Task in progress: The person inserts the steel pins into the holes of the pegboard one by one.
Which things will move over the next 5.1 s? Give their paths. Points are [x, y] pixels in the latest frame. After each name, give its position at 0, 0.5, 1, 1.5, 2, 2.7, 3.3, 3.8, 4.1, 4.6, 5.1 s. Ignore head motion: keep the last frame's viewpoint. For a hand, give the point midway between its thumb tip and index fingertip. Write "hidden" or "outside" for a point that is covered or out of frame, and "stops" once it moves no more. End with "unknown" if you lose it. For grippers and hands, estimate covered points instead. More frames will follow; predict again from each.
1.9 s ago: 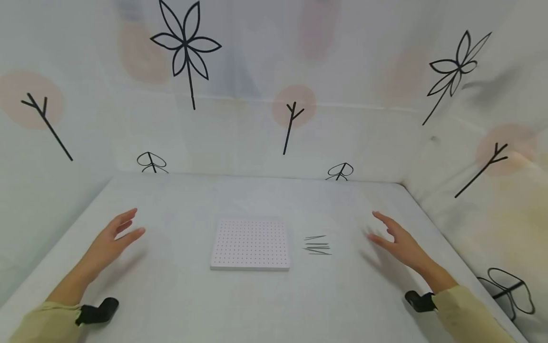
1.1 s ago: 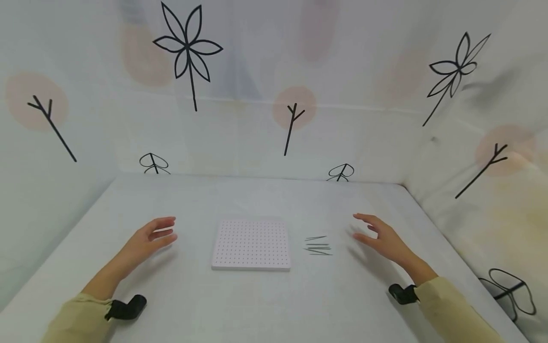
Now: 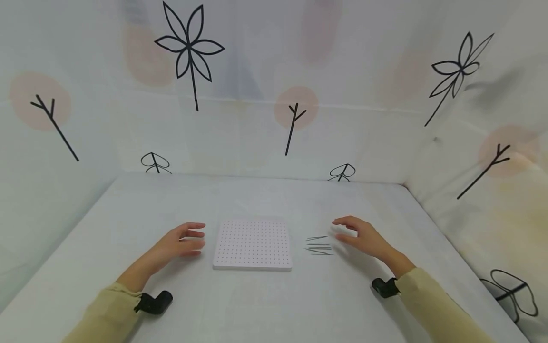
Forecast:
steel pin: [318, 237] [318, 237] [318, 237] [316, 236] [317, 236] [318, 231] [312, 229] [306, 233] [302, 235] [295, 238] [288, 242]
left hand: [212, 235] [222, 241] [225, 246] stops
right hand: [343, 231] [336, 234] [327, 236] [324, 238] [324, 239] [326, 234] [319, 232] [315, 234] [310, 235] [303, 237] [297, 240]

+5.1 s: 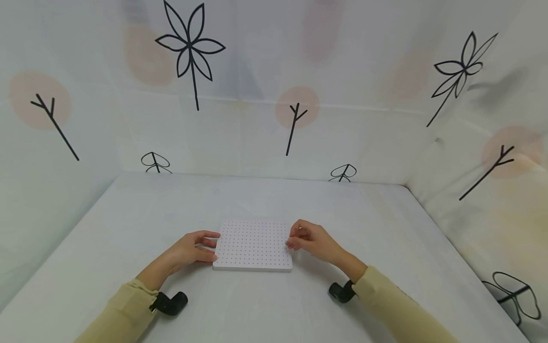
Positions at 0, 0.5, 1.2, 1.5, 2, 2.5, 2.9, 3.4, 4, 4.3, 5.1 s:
steel pin: [289, 243] [282, 246] [273, 249] stops
right hand: [297, 241] [291, 243] [282, 250] [279, 251] [281, 252] [288, 253] [295, 252] [306, 252] [316, 250] [319, 248] [326, 240]

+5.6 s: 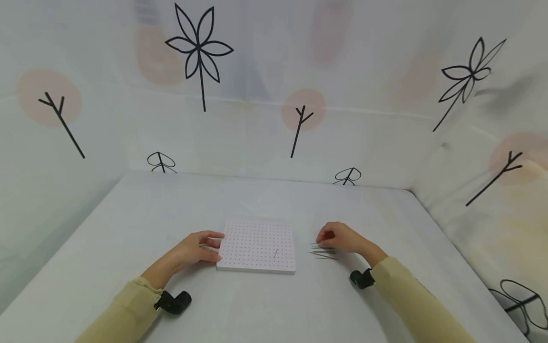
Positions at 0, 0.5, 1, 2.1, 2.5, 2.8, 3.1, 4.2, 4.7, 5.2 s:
steel pin: [319, 243] [320, 243] [322, 240] [310, 239] [303, 242] [297, 245] [292, 247] [281, 249] stops
right hand: [327, 244] [327, 245] [330, 243] [319, 241] [312, 241] [306, 242] [302, 245] [288, 251] [286, 255] [296, 256]

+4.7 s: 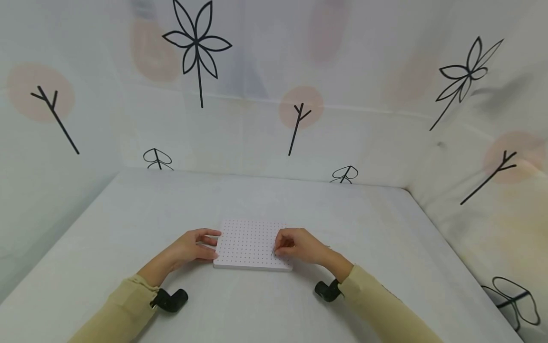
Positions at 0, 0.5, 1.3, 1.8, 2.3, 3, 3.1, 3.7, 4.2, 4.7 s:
steel pin: [319, 244] [319, 244] [319, 244] [319, 244] [319, 244] [318, 245] [318, 245] [319, 241] [314, 237] [307, 241]
right hand: [283, 253] [293, 254] [314, 253] [321, 252] [325, 248] [325, 247] [325, 248] [325, 244] [322, 239] [314, 242]

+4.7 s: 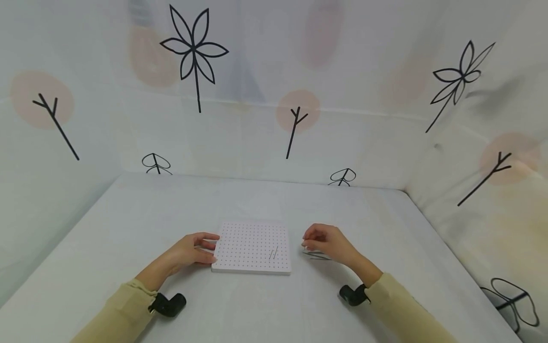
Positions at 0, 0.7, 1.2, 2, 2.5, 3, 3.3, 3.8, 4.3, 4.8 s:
steel pin: [305, 243] [291, 248] [284, 251] stops
right hand: [311, 245] [299, 248] [292, 252] [288, 259] [303, 259] [316, 258] [319, 255] stops

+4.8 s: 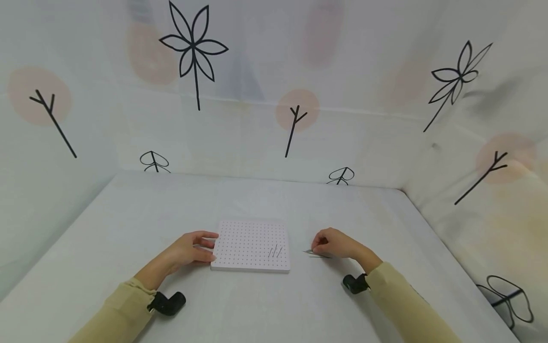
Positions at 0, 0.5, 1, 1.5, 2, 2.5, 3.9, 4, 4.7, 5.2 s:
steel pin: [315, 249] [315, 243] [310, 245] [303, 247] [292, 251] [284, 252] stops
right hand: [321, 251] [322, 246] [318, 248] [311, 247] [303, 248] [295, 252] [292, 258] [294, 257] [312, 256] [324, 252]

